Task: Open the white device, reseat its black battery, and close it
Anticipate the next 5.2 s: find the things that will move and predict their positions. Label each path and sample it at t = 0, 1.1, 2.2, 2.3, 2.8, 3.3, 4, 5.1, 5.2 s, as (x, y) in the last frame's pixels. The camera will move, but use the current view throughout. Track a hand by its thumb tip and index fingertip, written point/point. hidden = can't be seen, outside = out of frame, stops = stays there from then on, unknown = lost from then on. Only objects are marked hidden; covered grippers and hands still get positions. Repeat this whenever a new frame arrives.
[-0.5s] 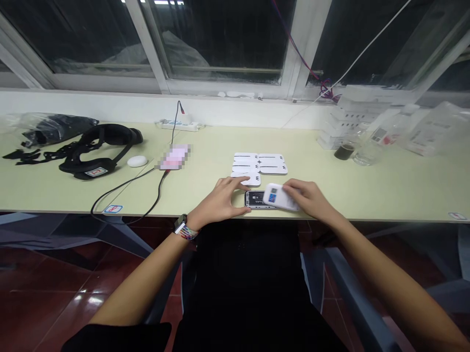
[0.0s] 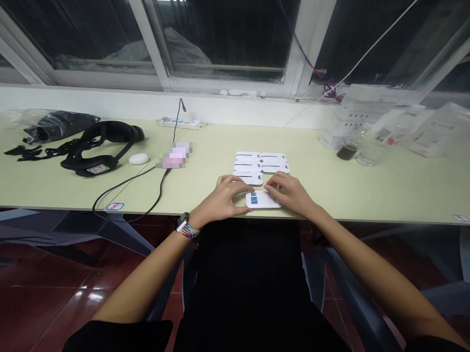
white device: (263, 201) (266, 207) (272, 204) (272, 202) (274, 202) (277, 155) (270, 149) (270, 155) (270, 155)
white device: (275, 167) (275, 167) (275, 167) (275, 167) (275, 167) (275, 167) (275, 167) (277, 179) (276, 179)
white device: (273, 156) (273, 156) (273, 156) (273, 156) (273, 156) (273, 156) (272, 158) (270, 167) (270, 167)
left hand: (252, 209)/(256, 194) (254, 206)/(254, 196) (258, 209)/(259, 207) (258, 212)/(259, 210) (258, 210)/(258, 207) (255, 201)/(258, 184) (254, 202)/(258, 191) stops
right hand: (267, 187)/(267, 193) (276, 204)/(267, 197) (281, 211)/(271, 201) (281, 212)/(271, 203) (275, 212)/(271, 205) (280, 163)/(278, 158) (273, 149)/(267, 145) (271, 161)/(266, 155) (270, 161)/(266, 156)

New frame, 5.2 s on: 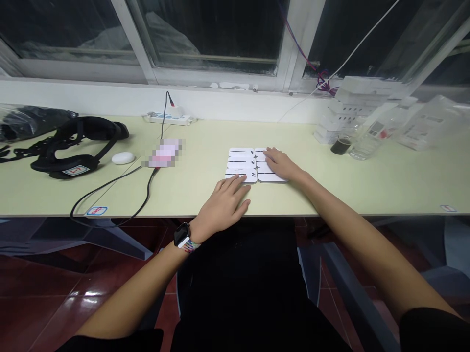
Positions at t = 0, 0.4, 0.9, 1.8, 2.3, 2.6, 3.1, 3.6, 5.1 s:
white device: (271, 176) (270, 177) (270, 177) (276, 191) (264, 198) (258, 200) (259, 199) (257, 200) (260, 202)
left hand: (249, 200)/(252, 189) (249, 200)/(252, 189) (249, 200)/(252, 190) (249, 200)/(252, 189) (256, 214)/(260, 186) (250, 211)/(248, 194) (256, 209)/(260, 192) stops
right hand: (264, 158)/(260, 152) (263, 160)/(257, 155) (263, 161)/(259, 157) (281, 200)/(276, 184) (266, 185)/(270, 196) (275, 197)/(267, 196) (276, 204)/(271, 204) (273, 202)/(269, 206) (277, 192)/(268, 196)

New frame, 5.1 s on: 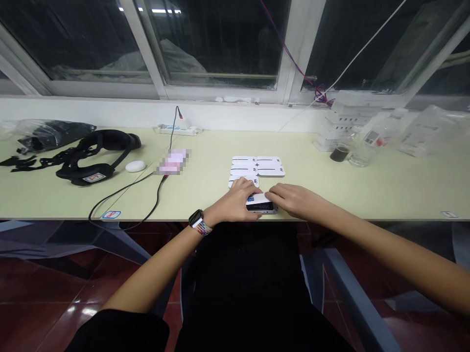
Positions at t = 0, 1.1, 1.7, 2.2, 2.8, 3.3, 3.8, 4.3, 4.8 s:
white back cover with blue label: (260, 198) (275, 183) (270, 184) stops
black battery: (261, 206) (264, 203) (264, 202) (263, 200) (260, 198) (280, 195) (289, 198) stops
left hand: (262, 215)/(264, 198) (256, 214)/(257, 190) (257, 214)/(257, 188) (254, 213)/(254, 180) stops
right hand: (279, 198)/(270, 201) (286, 185)/(286, 175) (277, 191)/(278, 194) (255, 208)/(257, 208) (254, 202)/(259, 201) (285, 201)/(285, 186) (297, 206)/(300, 192) stops

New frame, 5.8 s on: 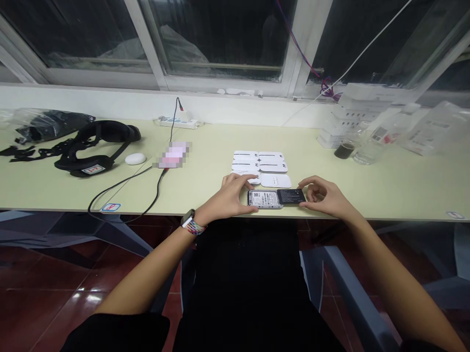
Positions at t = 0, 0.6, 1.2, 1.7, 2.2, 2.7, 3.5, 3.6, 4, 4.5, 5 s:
white back cover with blue label: (275, 180) (275, 180) (275, 180) (274, 181) (266, 194) (264, 198) (265, 195) (264, 195) (265, 196) (266, 198) (270, 198)
black battery: (291, 196) (277, 190) (265, 198) (266, 198) hidden hidden hidden hidden hidden hidden hidden
left hand: (258, 211)/(260, 178) (258, 211)/(259, 178) (259, 210)/(259, 178) (257, 211)/(259, 178) (258, 211)/(259, 173) (256, 211)/(258, 193) (257, 210)/(260, 194) (258, 210)/(259, 195) (255, 202)/(258, 196) (255, 202)/(258, 197) (254, 207)/(255, 188)
right hand: (298, 204)/(300, 188) (276, 194)/(280, 165) (260, 206)/(259, 204) (285, 188)/(281, 184) (281, 179)/(283, 189) (279, 191)/(274, 190) (276, 207)/(269, 195) (276, 207)/(269, 196) (276, 202)/(270, 197) (276, 204)/(271, 198) (278, 206)/(271, 190)

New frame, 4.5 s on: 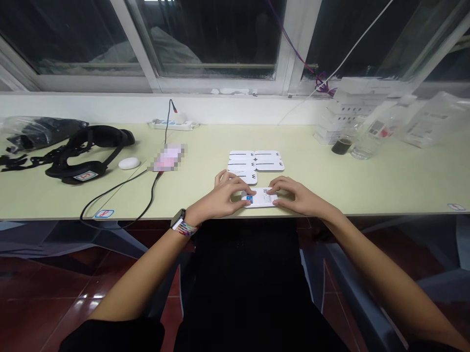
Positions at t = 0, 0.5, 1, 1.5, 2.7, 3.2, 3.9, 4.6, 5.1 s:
white device: (267, 154) (267, 154) (267, 154) (267, 154) (267, 154) (267, 154) (264, 157) (261, 165) (261, 166)
white device: (260, 198) (262, 197) (263, 200) (262, 198) (264, 197) (266, 145) (261, 147) (259, 153) (260, 154)
white device: (269, 165) (269, 165) (269, 165) (269, 165) (269, 165) (269, 165) (268, 167) (265, 175) (264, 178)
left hand: (252, 201)/(255, 197) (251, 207)/(251, 187) (252, 208)/(241, 209) (253, 199)/(253, 205) (239, 197)/(251, 185) stops
right hand: (273, 203)/(268, 197) (275, 205)/(268, 189) (272, 208)/(279, 206) (274, 199)/(267, 200) (266, 210)/(258, 199) (267, 150)/(263, 145) (262, 151)/(258, 146) (265, 161)/(261, 156) (268, 163)/(263, 158)

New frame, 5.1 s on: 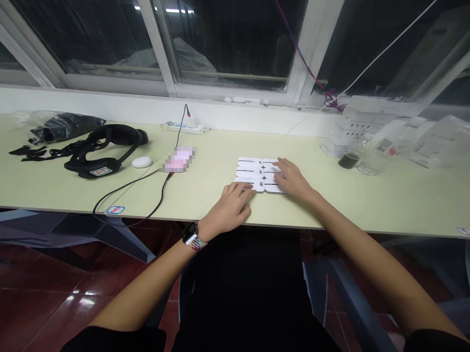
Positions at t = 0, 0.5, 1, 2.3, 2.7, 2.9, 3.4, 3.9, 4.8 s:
white device: (274, 187) (283, 197) (278, 205) (266, 209) (266, 209) (266, 210) (266, 212) (267, 208) (255, 210)
white back cover with blue label: hidden hidden (278, 205) (265, 208) (265, 208) (265, 208) (268, 201) (318, 198) (324, 199)
left hand: (247, 204)/(259, 194) (247, 204)/(259, 193) (265, 218)/(274, 193) (263, 219)/(271, 191) (264, 219)/(269, 196) (263, 219)/(270, 196) (264, 220)/(270, 191) (265, 216)/(267, 181) (261, 214)/(265, 181)
right hand: (277, 172)/(271, 167) (287, 209)/(282, 192) (285, 197)/(285, 205) (285, 213)/(274, 216) (283, 210)/(281, 216) (282, 214)/(280, 217) (286, 205)/(278, 203) (328, 196)/(325, 193) (261, 210)/(262, 213)

